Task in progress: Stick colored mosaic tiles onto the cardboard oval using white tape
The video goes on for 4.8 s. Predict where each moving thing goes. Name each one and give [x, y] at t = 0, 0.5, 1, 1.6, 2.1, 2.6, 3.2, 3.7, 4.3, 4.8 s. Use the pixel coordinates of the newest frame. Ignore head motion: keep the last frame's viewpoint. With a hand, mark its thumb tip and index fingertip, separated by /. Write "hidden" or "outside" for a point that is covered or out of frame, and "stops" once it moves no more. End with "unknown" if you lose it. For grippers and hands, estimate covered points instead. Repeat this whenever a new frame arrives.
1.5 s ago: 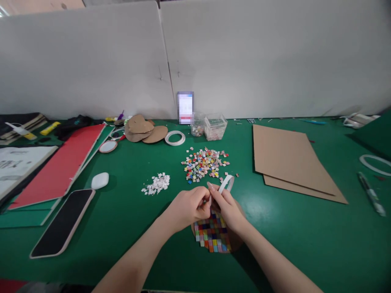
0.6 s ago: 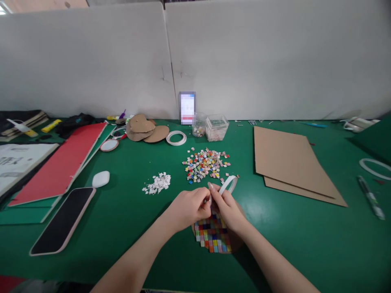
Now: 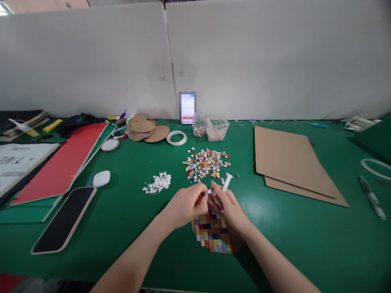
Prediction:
white tape roll: [225, 186] [226, 187] [225, 187] [228, 185] hidden hidden [224, 189] [236, 184] [231, 185] [231, 185]
small mosaic tile: [211, 192] [216, 195] [213, 192] hidden hidden hidden [205, 184] [192, 182] [192, 206] [192, 206]
white tape backing scrap: [208, 192] [173, 167] [159, 177] hidden hidden hidden hidden hidden hidden hidden
left hand: [203, 199]/[203, 202] [172, 170]/[173, 176] [162, 182]/[160, 181] [167, 169]/[166, 166] [216, 199]/[206, 204] [211, 195]/[206, 201] [204, 189]/[202, 199] [195, 185]/[192, 199] [192, 207]/[188, 220] [189, 210]/[188, 220]

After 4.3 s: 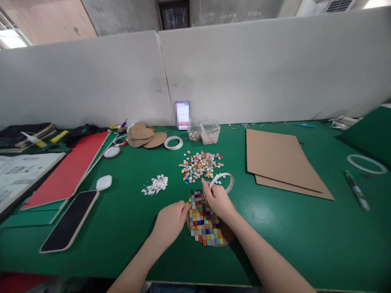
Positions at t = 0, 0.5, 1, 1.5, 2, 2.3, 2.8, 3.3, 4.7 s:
white tape roll: [222, 183] [223, 183] [223, 184] [222, 183] [224, 180] [229, 180] stops
left hand: [188, 205]/[184, 218] [185, 208]/[184, 218] [182, 211]/[185, 216] [181, 190]/[178, 199] [191, 181]/[184, 185] [188, 180]/[183, 181] [189, 184]/[188, 180] [184, 182]/[186, 179] [187, 186]/[182, 186]
right hand: [203, 182]/[208, 196] [204, 181]/[209, 196] [205, 181]/[208, 195] [205, 181]/[209, 194] [207, 178]/[210, 191] [213, 175]/[214, 190] [217, 170]/[218, 186] stops

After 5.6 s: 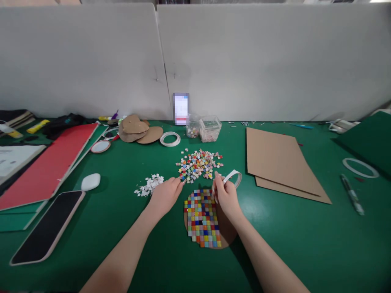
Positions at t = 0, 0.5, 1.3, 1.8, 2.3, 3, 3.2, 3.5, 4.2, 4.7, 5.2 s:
white tape roll: [232, 181] [234, 179] [215, 191] [216, 192] [222, 197] [220, 196] [219, 195] [222, 194] [217, 191] [220, 152] [217, 153]
blue mosaic tile: [183, 179] [183, 175] hidden hidden hidden [197, 190] [198, 191] [200, 193] hidden hidden hidden
left hand: [182, 183]/[178, 191] [183, 178]/[179, 190] [196, 193]/[193, 203] [197, 194]/[195, 204] [199, 196]/[202, 204] [195, 193]/[194, 206] [196, 192]/[194, 205] [199, 192]/[200, 204] [196, 186]/[195, 196] [181, 174]/[175, 186] [183, 175]/[176, 188]
right hand: [216, 175]/[217, 192] [218, 172]/[219, 190] [196, 193]/[199, 207] [200, 191]/[198, 205] [202, 194]/[193, 200] [198, 195]/[194, 206] [197, 196]/[192, 206] [202, 192]/[198, 204] [197, 190]/[197, 203] [209, 158]/[201, 155] [209, 161]/[202, 159]

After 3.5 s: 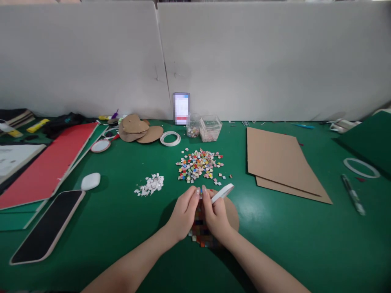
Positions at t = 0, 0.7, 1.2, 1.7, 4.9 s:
white tape roll: [222, 194] [217, 191] [220, 152] [218, 152] hidden
left hand: [199, 191]/[200, 203] [196, 186]/[195, 195] [181, 174]/[175, 185] [183, 175]/[176, 187] [185, 177]/[178, 188]
right hand: [203, 192]/[198, 204] [197, 190]/[197, 203] [209, 157]/[201, 154] [209, 160]/[202, 159] unknown

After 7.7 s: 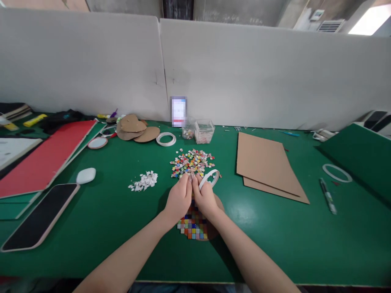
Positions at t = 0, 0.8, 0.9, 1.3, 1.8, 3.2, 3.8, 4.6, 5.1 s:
right hand: [192, 178]/[187, 182] [194, 178]/[188, 183] [192, 179]/[188, 185] [189, 181]/[189, 189] [191, 181]/[187, 188] [191, 182]/[186, 188] [193, 180]/[195, 189] [191, 181]/[189, 188] [191, 181]/[188, 189]

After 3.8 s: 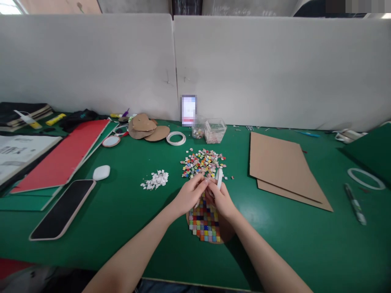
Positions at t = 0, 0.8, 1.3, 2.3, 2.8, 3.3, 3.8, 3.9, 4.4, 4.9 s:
left hand: [207, 181]/[204, 189] [204, 179]/[203, 189] [205, 178]/[201, 191] [209, 182]/[201, 191] [205, 180]/[201, 190] [203, 180]/[200, 190] [203, 181]/[200, 191] [202, 181]/[200, 191] [199, 180]/[199, 188] [199, 180]/[200, 188]

